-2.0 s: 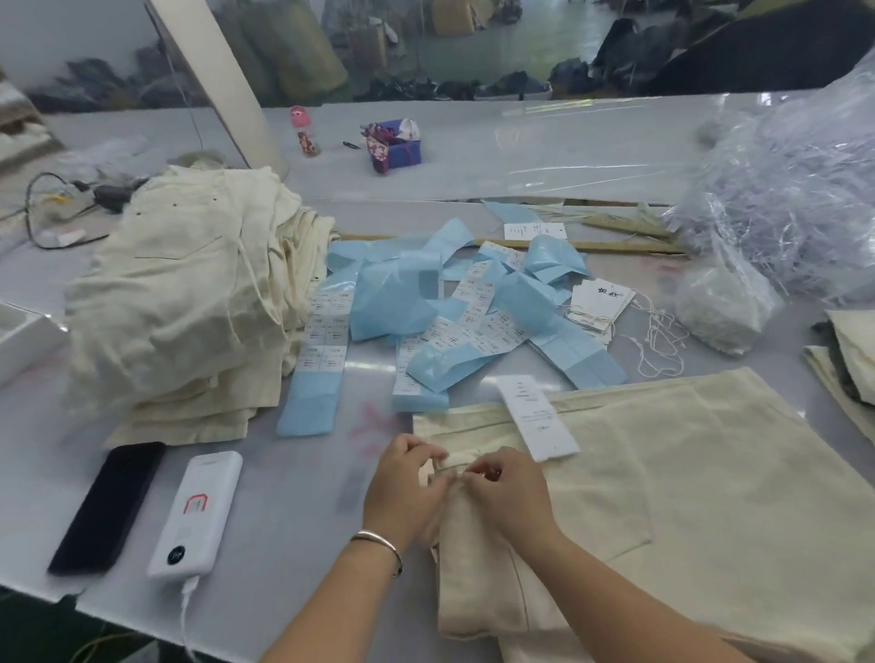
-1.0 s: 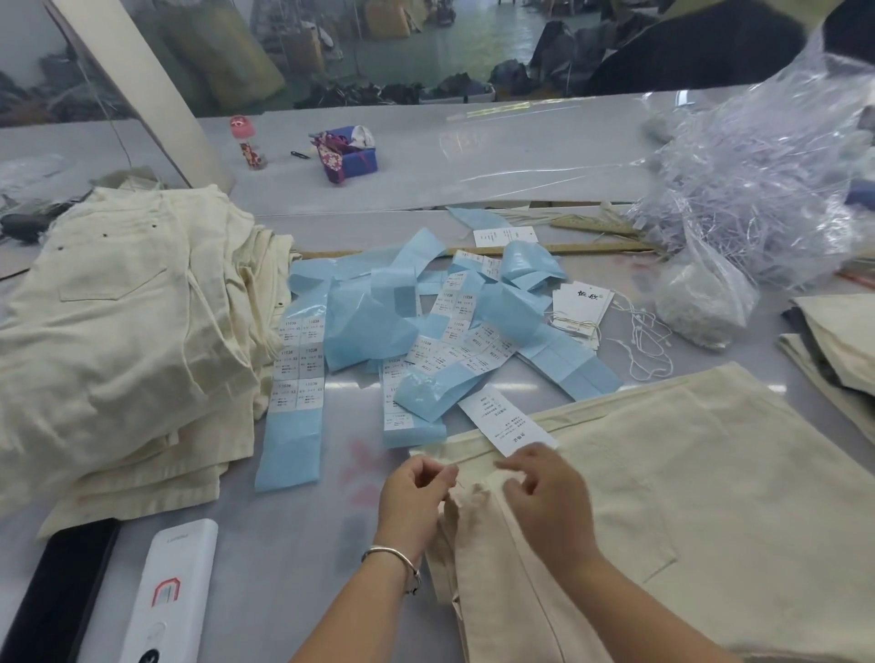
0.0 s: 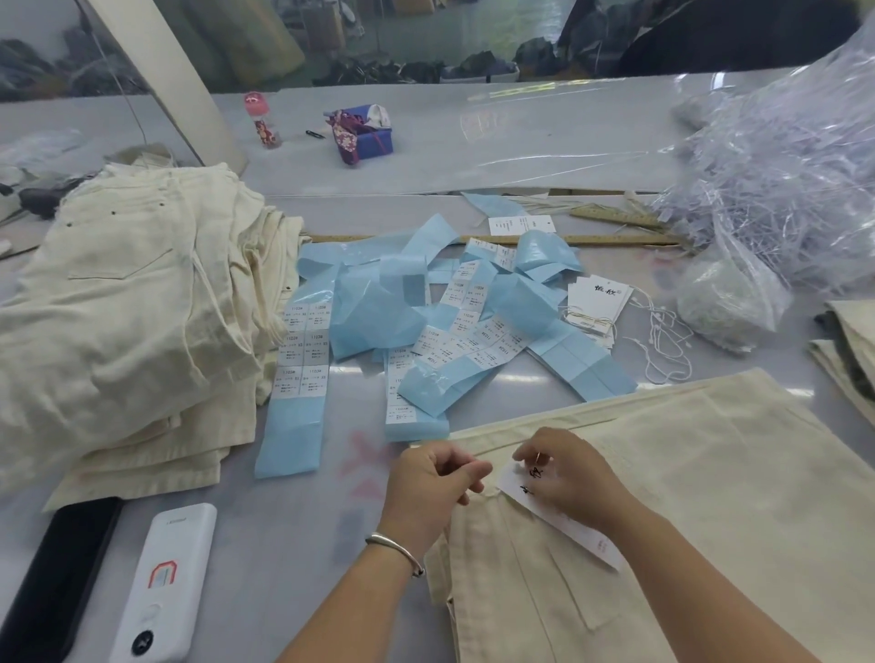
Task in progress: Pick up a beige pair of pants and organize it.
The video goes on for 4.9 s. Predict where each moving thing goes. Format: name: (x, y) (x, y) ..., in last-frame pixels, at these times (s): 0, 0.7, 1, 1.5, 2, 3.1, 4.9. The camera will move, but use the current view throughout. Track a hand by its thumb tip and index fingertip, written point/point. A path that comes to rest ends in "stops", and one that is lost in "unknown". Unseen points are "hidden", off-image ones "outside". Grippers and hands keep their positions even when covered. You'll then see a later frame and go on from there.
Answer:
beige pants: (663, 526) (663, 526) (663, 526) (663, 526) (663, 526) outside outside
white hang tag: (561, 515) (536, 516) (534, 514) (536, 514) (533, 514) outside outside
left hand: (488, 464)/(481, 472) (488, 445)/(489, 458) (493, 441)/(499, 456) (489, 445)/(487, 459) (499, 454)/(494, 457) (843, 614)/(843, 609) outside
right hand: (527, 479)/(515, 468) (502, 445)/(499, 450) (499, 441)/(493, 447) (501, 443)/(500, 446) (504, 448)/(505, 454) outside outside

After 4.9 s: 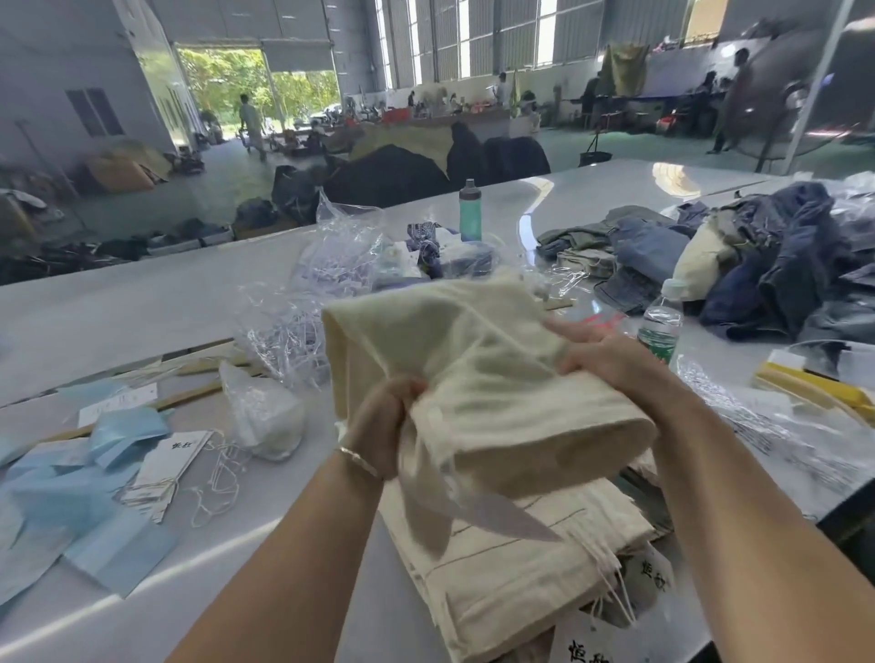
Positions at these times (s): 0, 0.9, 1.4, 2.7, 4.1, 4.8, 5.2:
beige pants: (485, 383) (489, 431) outside stops
left hand: (437, 394)/(455, 391) (415, 422)/(396, 367) (285, 502)/(288, 486) outside outside outside outside
right hand: (552, 366)/(528, 326) (576, 498)/(541, 452) (371, 481)/(347, 478) outside outside outside outside

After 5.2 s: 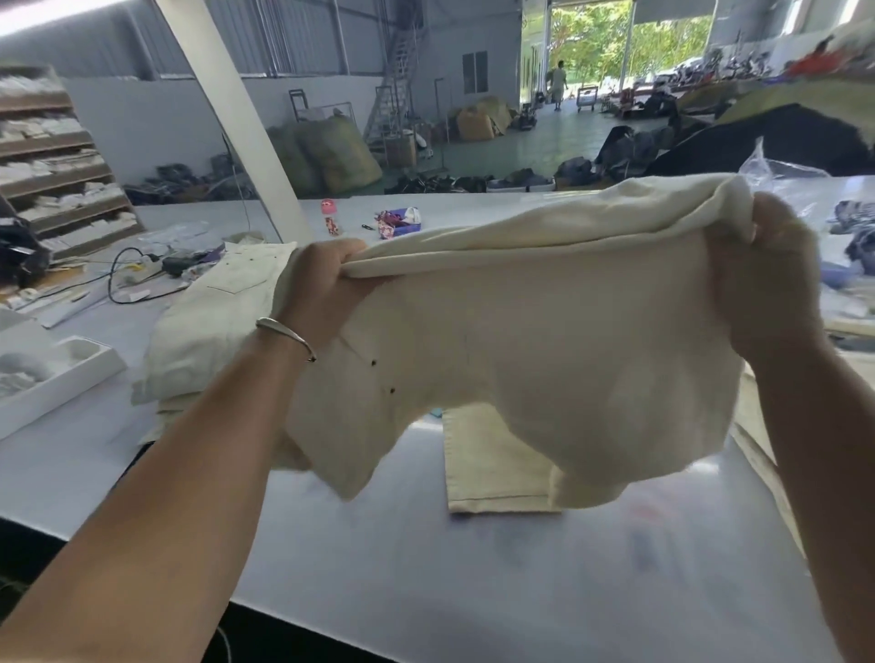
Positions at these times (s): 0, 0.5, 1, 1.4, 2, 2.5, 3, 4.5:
beige pants: (533, 335) (638, 466) (723, 466) (673, 469) (444, 430) (509, 511) (507, 501) (478, 501)
left hand: (393, 264)/(361, 285) (552, 453)/(553, 406) (677, 484)/(710, 498) (586, 443)/(583, 429) (396, 350)/(373, 333) (467, 484)/(471, 463) (376, 487)/(346, 471) (309, 500)/(317, 488)
right hand: (714, 215)/(702, 228) (684, 288)/(691, 299) (727, 249)/(717, 262) (741, 295)/(743, 301) (569, 369)/(573, 374) (566, 535)/(567, 491) (463, 514)/(443, 509) (356, 539)/(385, 550)

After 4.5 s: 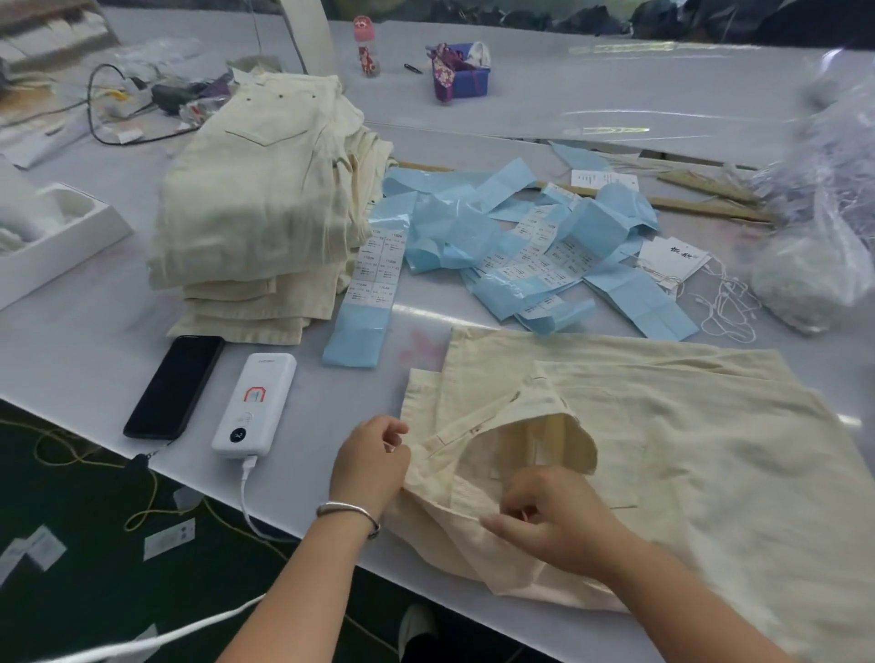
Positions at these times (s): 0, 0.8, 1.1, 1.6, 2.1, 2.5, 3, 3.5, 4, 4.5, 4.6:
beige pants: (636, 478) (624, 466) (619, 467) (622, 466) (619, 468) (633, 473) (618, 462) (611, 444) stops
folded blue sticker backing strip: (524, 280) (524, 280) (524, 280) (524, 280) (524, 280) (524, 280) (524, 280) (524, 280) (537, 279) (560, 267) (569, 267)
left hand: (400, 440)/(408, 426) (412, 491)/(390, 455) (409, 511)/(414, 513) (432, 495)/(415, 535) (417, 507)/(418, 526) (412, 474)/(401, 512) (396, 393)/(393, 400) (482, 289)/(477, 282) (508, 274)/(511, 263) (458, 254)/(455, 218) (454, 240)/(456, 218)
right hand: (486, 514)/(525, 533) (410, 535)/(427, 518) (446, 514)/(444, 523) (437, 521)/(431, 528) (439, 517)/(439, 537) (485, 498)/(492, 468) (498, 421)/(493, 422) (495, 367)/(487, 364) (519, 307)/(523, 288) (503, 296)/(507, 292) (514, 295)/(522, 293)

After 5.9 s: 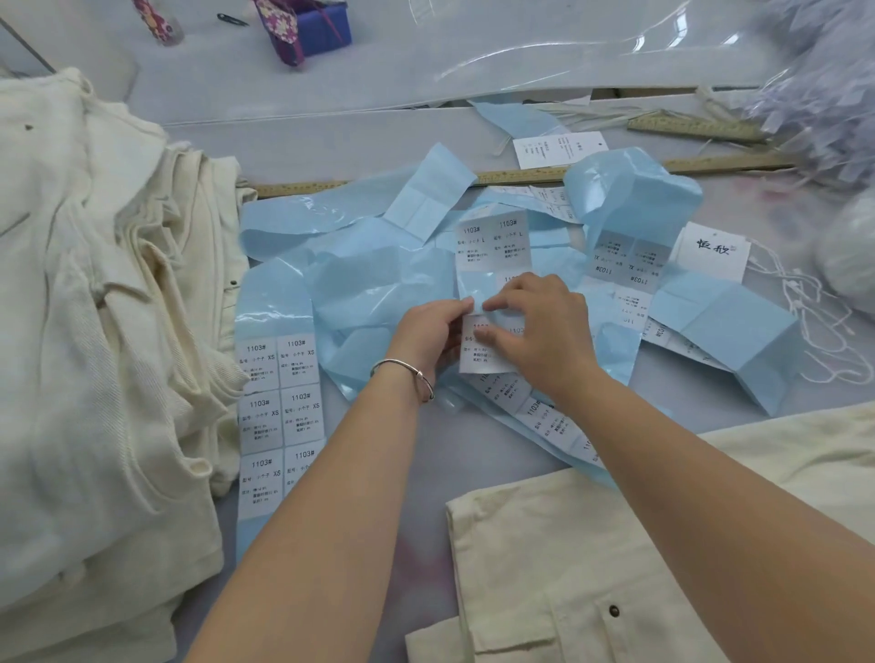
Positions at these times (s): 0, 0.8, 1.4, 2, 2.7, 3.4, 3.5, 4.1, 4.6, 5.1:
white hang tag: (708, 256) (708, 256) (708, 256) (708, 256) (691, 263) outside outside outside outside outside
small white size sticker: (481, 339) (484, 342) (655, 366) (751, 265) (773, 260) outside (807, 298) outside hidden hidden
blue sticker backing strip: (494, 280) (478, 278) (500, 302) stops
left hand: (473, 306)/(481, 310) (461, 303)/(468, 310) (656, 342)/(644, 345) (735, 257)/(750, 268) (764, 243)/(768, 254) outside outside/(818, 312) unknown
right hand: (472, 319)/(482, 300) (480, 332)/(487, 328) (691, 340)/(697, 342) (719, 261)/(749, 212) (698, 272)/(711, 234) outside outside outside outside outside

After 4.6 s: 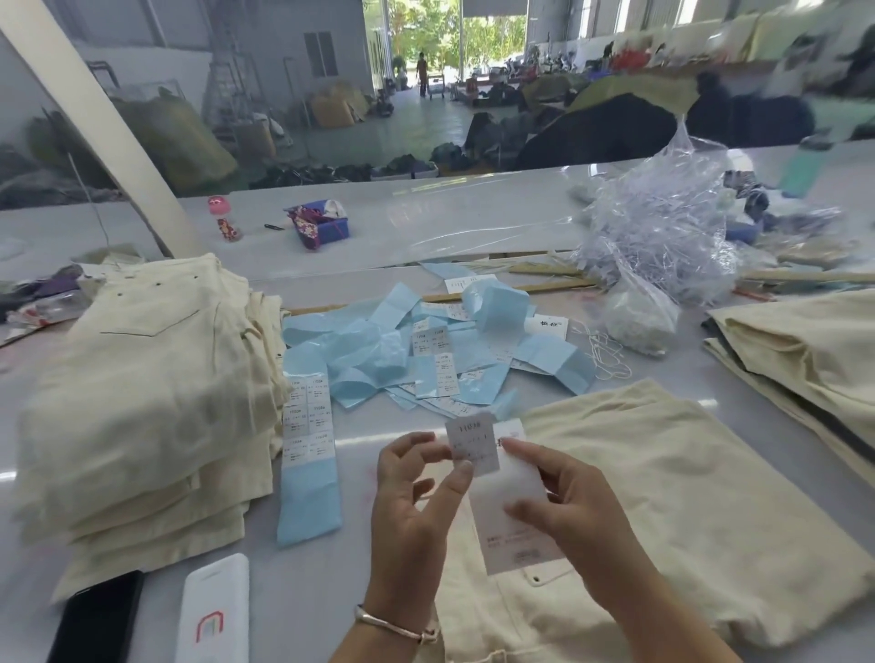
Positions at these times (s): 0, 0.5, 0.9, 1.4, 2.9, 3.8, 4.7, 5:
white hang tag: (509, 498) (482, 479) (495, 463) (500, 449) (565, 428) (582, 390) (586, 395) (570, 425)
small white size sticker: (473, 443) (478, 467) (490, 458) (485, 450) (565, 423) (586, 390) hidden hidden
white tag string: hidden hidden hidden hidden hidden (625, 360) (612, 428) (583, 474)
left hand: (473, 471)/(466, 450) (485, 483)/(471, 474) (504, 479)/(485, 462) (508, 482)/(472, 438) (574, 427)/(563, 425) (576, 392)/(589, 395) (586, 396)/(605, 395) (568, 430)/(582, 435)
right hand: (504, 504)/(498, 442) (488, 525)/(483, 431) (497, 524)/(499, 429) (497, 504)/(500, 410) (573, 391)/(575, 383) (624, 365)/(621, 358) (611, 435)/(627, 425) (585, 424)/(580, 447)

